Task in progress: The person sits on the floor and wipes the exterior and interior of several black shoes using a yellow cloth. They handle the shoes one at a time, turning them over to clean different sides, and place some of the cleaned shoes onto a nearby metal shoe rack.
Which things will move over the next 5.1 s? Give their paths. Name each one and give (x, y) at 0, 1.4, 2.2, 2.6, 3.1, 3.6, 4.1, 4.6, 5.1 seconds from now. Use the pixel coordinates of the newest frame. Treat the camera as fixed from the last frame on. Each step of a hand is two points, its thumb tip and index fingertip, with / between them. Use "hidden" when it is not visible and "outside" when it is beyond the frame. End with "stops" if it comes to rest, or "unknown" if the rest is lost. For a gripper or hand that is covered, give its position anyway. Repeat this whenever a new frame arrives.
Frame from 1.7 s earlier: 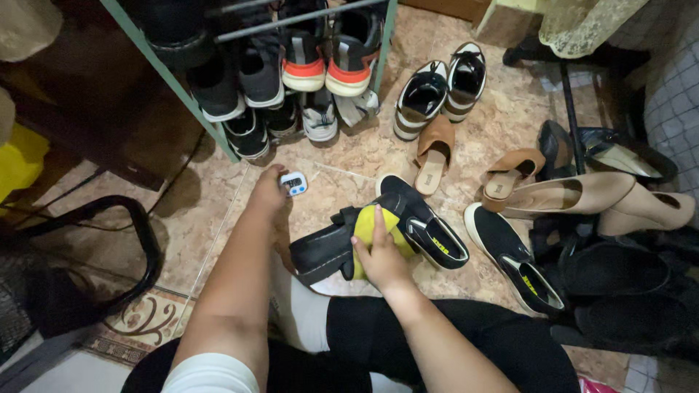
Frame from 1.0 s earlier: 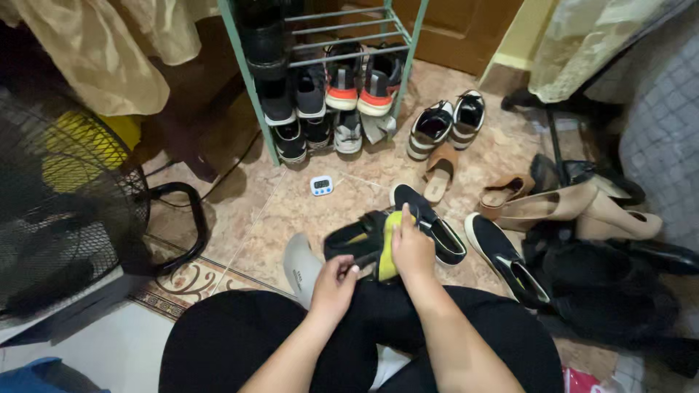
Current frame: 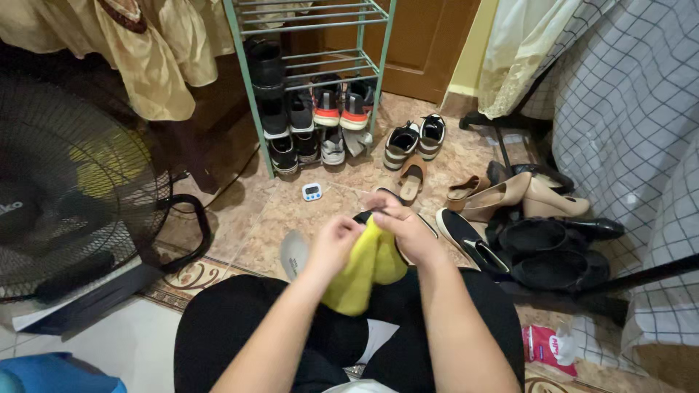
black strap shoe with star emblem: (364, 218) (354, 214) (353, 215) (347, 209) (346, 220) (351, 210) (354, 209) (357, 207) (356, 214)
yellow cloth: (364, 267) (367, 237) (367, 209) (349, 220) (355, 220) (398, 204) (355, 230) (352, 211) (389, 205)
left hand: (363, 230)/(361, 228) (322, 219)/(314, 216) (328, 220)/(331, 226) (316, 219)/(327, 227) (314, 220)/(329, 227) (313, 215)/(326, 220) (315, 217)/(330, 225) (329, 217)/(328, 219) (327, 222)/(329, 227)
right hand: (375, 216)/(369, 217) (353, 240)/(350, 214) (368, 222)/(371, 199) (356, 227)/(350, 212) (359, 230)/(356, 206) (397, 209)/(403, 192) (354, 221)/(347, 215) (342, 223)/(344, 208) (381, 211)/(378, 203)

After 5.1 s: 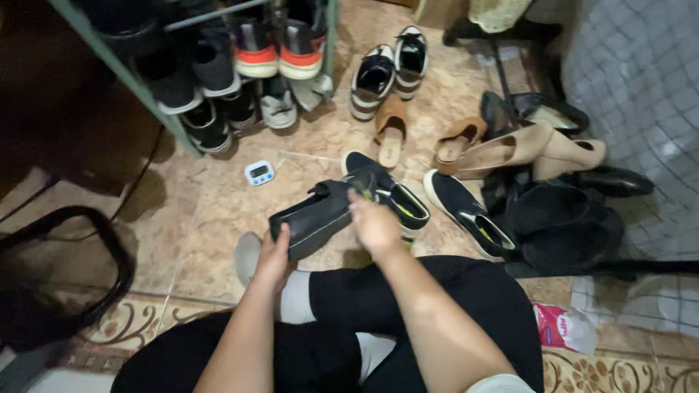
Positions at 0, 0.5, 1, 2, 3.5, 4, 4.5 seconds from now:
yellow cloth: (365, 196) (354, 199) (307, 220) (364, 220) (375, 225) (310, 231) (367, 195)
left hand: (284, 226)/(289, 224) (279, 221)/(283, 221) (273, 217)/(284, 216) (278, 221)/(288, 221) (288, 220)/(299, 225) (310, 246)/(270, 208) (308, 244)/(260, 202)
right hand: (354, 207)/(349, 194) (345, 205)/(344, 185) (304, 236)/(302, 220) (359, 200)/(358, 182) (365, 204)/(369, 200) (307, 244)/(299, 213) (373, 210)/(375, 179)

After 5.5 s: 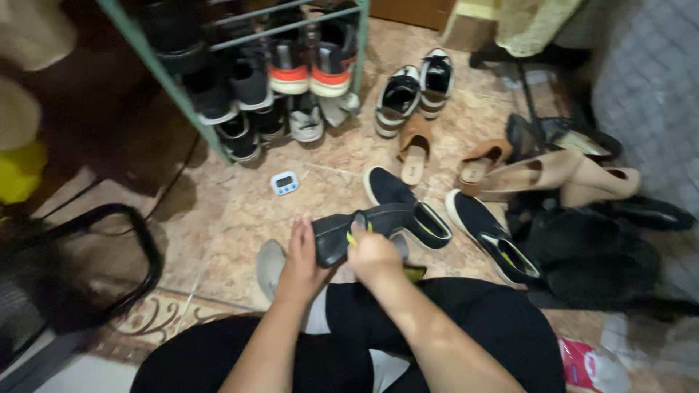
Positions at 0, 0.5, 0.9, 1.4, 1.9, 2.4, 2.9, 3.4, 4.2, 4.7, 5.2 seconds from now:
yellow cloth: (356, 233) (391, 215) (329, 257) (355, 235) (384, 220) (348, 233) (321, 264) (356, 230) (326, 251) (370, 223) (357, 228)
left hand: (339, 261)/(306, 221) (339, 263)/(309, 220) (331, 263)/(309, 223) (340, 264)/(308, 222) (337, 261)/(302, 217) (334, 260)/(297, 216) (326, 255)/(303, 215) (340, 260)/(304, 217) (332, 257)/(301, 217) stops
right hand: (354, 244)/(356, 225) (389, 226)/(390, 206) (330, 262)/(322, 241) (356, 252)/(352, 223) (388, 231)/(381, 209) (356, 244)/(349, 223) (325, 274)/(315, 258) (360, 246)/(357, 218) (333, 268)/(325, 242) (373, 236)/(374, 216) (356, 242)/(360, 219)

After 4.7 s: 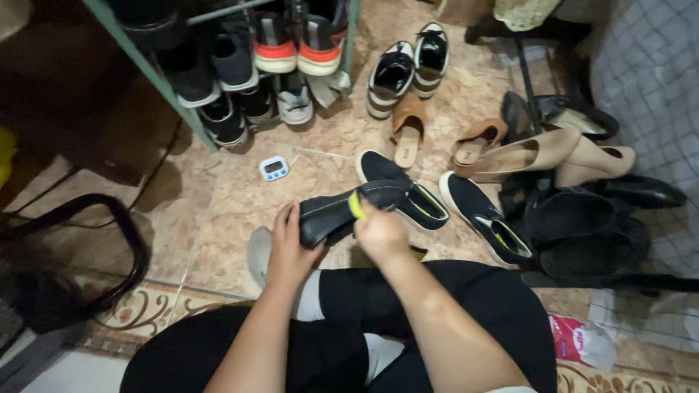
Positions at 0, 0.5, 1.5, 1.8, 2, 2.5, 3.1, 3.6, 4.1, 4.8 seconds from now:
yellow cloth: (358, 206) (345, 212) (373, 205) (311, 250) (334, 217) (325, 219) (322, 230) (377, 195) (322, 228) (339, 220)
left hand: (324, 242)/(295, 200) (321, 243)/(296, 202) (330, 248)/(304, 201) (324, 241)/(297, 203) (322, 233)/(298, 208) (331, 242)/(303, 206) (329, 228)/(310, 212) (309, 223)/(295, 228) stops
right hand: (362, 220)/(362, 199) (345, 226)/(348, 203) (372, 220)/(375, 195) (314, 263)/(305, 237) (340, 235)/(338, 209) (334, 239)/(324, 201) (334, 249)/(323, 212) (380, 208)/(387, 177) (332, 239)/(324, 214) (348, 232)/(341, 209)

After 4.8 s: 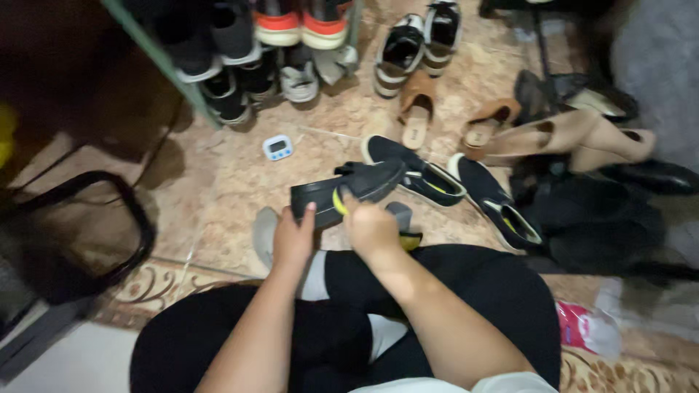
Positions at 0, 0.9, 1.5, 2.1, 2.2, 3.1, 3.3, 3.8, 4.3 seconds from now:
black strap shoe with star emblem: (345, 190) (369, 212) (265, 29) outside outside outside outside outside outside
yellow cloth: (342, 202) (410, 215) (412, 215) (399, 214) stops
left hand: (311, 204)/(297, 212) (355, 249)/(348, 215) (260, 81)/(236, 58) outside outside outside outside outside (234, 6)/outside
right hand: (351, 214)/(345, 190) (405, 196)/(401, 201) (401, 194)/(402, 191) (385, 202)/(381, 202) (385, 202)/(380, 201) stops

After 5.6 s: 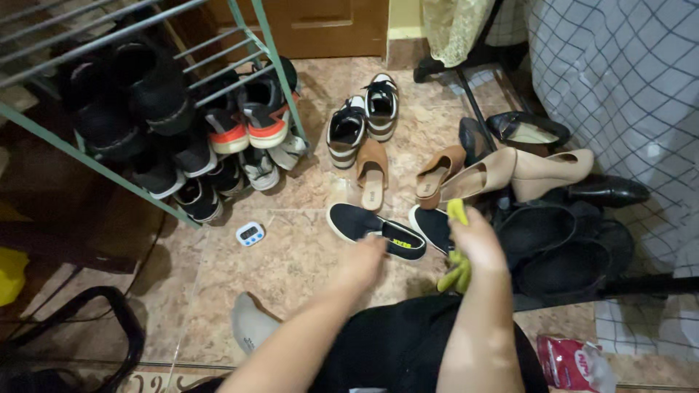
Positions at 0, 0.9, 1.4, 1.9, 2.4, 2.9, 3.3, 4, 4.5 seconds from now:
yellow cloth: (457, 249) (404, 260) (417, 238) (432, 215) (393, 277) (401, 242) (395, 239) (422, 209) (469, 180)
black slip-on sneaker with white sole: (376, 230) (334, 261) (387, 274) (416, 244) (466, 239) stops
tan leather mule: (372, 175) (372, 175) (372, 175) (372, 175) (372, 175) (375, 166) (360, 191) (397, 167) (397, 167)
beige high-heeled pump: (478, 180) (478, 180) (478, 180) (478, 180) (478, 180) (478, 180) (478, 180) (478, 180) (469, 160)
left hand: (379, 255)/(382, 244) (325, 304)/(318, 297) (362, 302)/(363, 298) (421, 278)/(403, 280) (407, 241)/(388, 234) (389, 198)/(362, 198) (361, 227)/(343, 221) (428, 187)/(421, 180) (476, 188)/(467, 169)
right hand: (449, 217)/(451, 212) (391, 253)/(390, 238) (410, 213)/(411, 205) (426, 197)/(425, 189) (385, 272)/(363, 262) (395, 202)/(388, 201) (388, 204)/(384, 198) (430, 183)/(426, 179) (467, 179)/(473, 166)

